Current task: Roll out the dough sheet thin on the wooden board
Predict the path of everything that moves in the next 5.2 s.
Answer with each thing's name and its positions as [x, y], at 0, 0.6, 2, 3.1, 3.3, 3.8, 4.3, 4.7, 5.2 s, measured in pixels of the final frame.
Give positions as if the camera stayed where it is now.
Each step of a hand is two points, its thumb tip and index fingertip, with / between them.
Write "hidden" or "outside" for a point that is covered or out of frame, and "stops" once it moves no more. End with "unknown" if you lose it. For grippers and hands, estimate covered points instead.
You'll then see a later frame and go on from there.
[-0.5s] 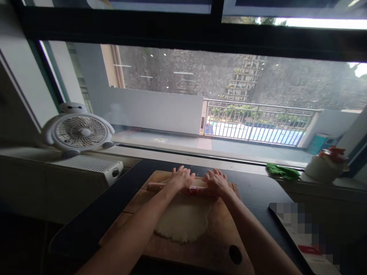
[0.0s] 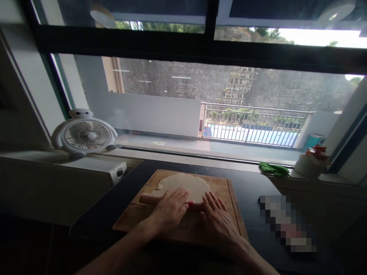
wooden rolling pin with red label: [181, 203] [185, 185] [183, 192] [185, 180] [186, 180] [185, 184] [218, 176] stops
left hand: [188, 205]/[193, 193] [191, 170]/[189, 170] [186, 191]/[188, 180] [189, 170]/[187, 166] [189, 168]/[186, 166] [168, 183]/[171, 189] [186, 175]/[180, 175] [191, 174]/[189, 178] [176, 177]/[175, 183]
right hand: [203, 211]/[203, 196] [201, 169]/[203, 169] [199, 190]/[201, 182] [198, 169]/[200, 167] [198, 166]/[201, 166] [203, 191]/[200, 184] [231, 185]/[229, 183] stops

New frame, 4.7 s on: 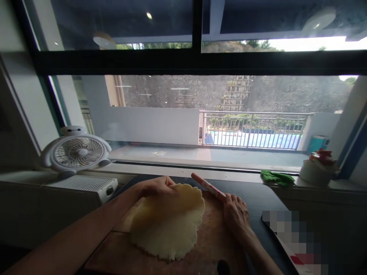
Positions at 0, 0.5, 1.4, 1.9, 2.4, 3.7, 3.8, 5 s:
wooden rolling pin with red label: [214, 190] [214, 191] [191, 212] [200, 214] [198, 216] [189, 219] [198, 215] [196, 214]
pale dough sheet: [169, 222] [172, 221] [163, 231] stops
left hand: [179, 194]/[178, 198] [166, 196]/[166, 202] [151, 193]/[156, 192] [197, 185]/[198, 184] [197, 187]/[196, 185] [184, 196]/[184, 190] [197, 189]/[195, 185] [198, 179]/[197, 176]
right hand: [229, 201]/[226, 197] [228, 202]/[225, 197] [210, 226]/[205, 221] [218, 237]/[210, 222] [214, 240]/[208, 227] [209, 245]/[200, 234] [218, 239]/[210, 228] [219, 243]/[208, 226]

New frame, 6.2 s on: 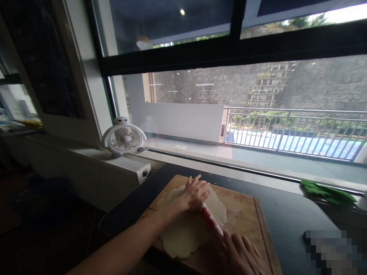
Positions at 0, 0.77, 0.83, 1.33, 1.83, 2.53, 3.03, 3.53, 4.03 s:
wooden rolling pin with red label: [209, 217] [214, 218] [219, 220] [211, 222] [226, 224] [232, 228] [234, 220] [220, 228] [241, 210]
left hand: [208, 192]/[210, 185] [209, 189]/[212, 184] [217, 187]/[218, 182] [210, 190]/[211, 186] [227, 186]/[224, 181] [228, 186]/[226, 181] [236, 185]/[231, 179] [210, 197]/[214, 193] [216, 168]/[216, 170]
right hand: [229, 244]/[222, 233] [243, 258]/[232, 241] [246, 257]/[238, 242] unknown

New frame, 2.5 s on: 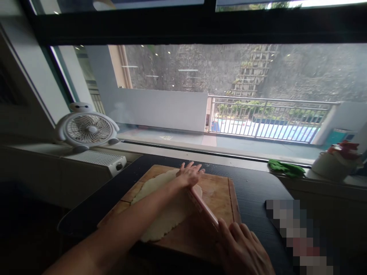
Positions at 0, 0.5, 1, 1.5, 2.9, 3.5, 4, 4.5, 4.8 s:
wooden rolling pin with red label: [205, 209] [208, 202] [193, 210] [214, 192] [201, 198] [194, 190] [200, 185] [189, 197] [202, 191]
left hand: [204, 172]/[203, 168] [212, 170]/[208, 165] [185, 183]/[190, 180] [193, 156]/[194, 158] [145, 184]/[145, 179] [186, 173]/[187, 173] [194, 163]/[193, 162] [178, 177]/[178, 170] [201, 163]/[200, 162]
right hand: [226, 241]/[218, 224] [228, 230]/[224, 216] [209, 233]/[204, 218] [226, 211]/[225, 203] [219, 219]/[216, 211] [212, 205]/[207, 194] [218, 197]/[214, 188] [215, 219]/[207, 208] [218, 210]/[215, 206]

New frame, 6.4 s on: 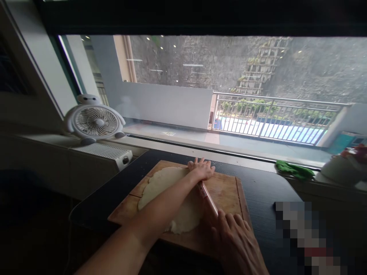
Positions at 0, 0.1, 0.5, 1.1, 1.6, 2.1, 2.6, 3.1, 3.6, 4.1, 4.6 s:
wooden rolling pin with red label: [208, 199] [204, 200] [194, 201] [187, 200] [211, 188] [220, 184] [221, 185] [221, 187] [199, 187] [191, 193] [189, 192]
right hand: [221, 226]/[217, 212] [215, 230]/[211, 213] [203, 232]/[200, 215] [198, 237]/[189, 214] [225, 204]/[221, 199] [233, 203]/[230, 197] [234, 204]/[231, 201] [231, 205]/[227, 198] [213, 208]/[207, 201] [209, 216]/[198, 203] [205, 223]/[196, 205]

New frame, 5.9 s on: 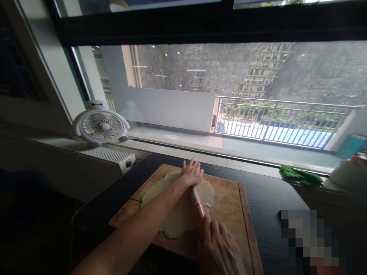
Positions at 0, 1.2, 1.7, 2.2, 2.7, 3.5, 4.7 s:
wooden rolling pin with red label: [197, 204] [175, 201] [166, 189] [166, 191] [203, 190] [190, 186] [205, 196]
pale dough sheet: [177, 203] [177, 203] [177, 203] [177, 203] [178, 206] [173, 210] [173, 207]
left hand: [202, 170]/[201, 165] [155, 211]/[165, 195] [151, 203]/[156, 189] [155, 195]/[157, 197] [164, 180]/[163, 181] [149, 176]/[152, 172] [166, 175]/[163, 178]
right hand: [211, 237]/[203, 219] [191, 183]/[188, 174] [176, 163]/[178, 156] [172, 172]/[172, 175] [197, 188]/[203, 191] [169, 174]/[173, 178] [182, 180]/[185, 187]

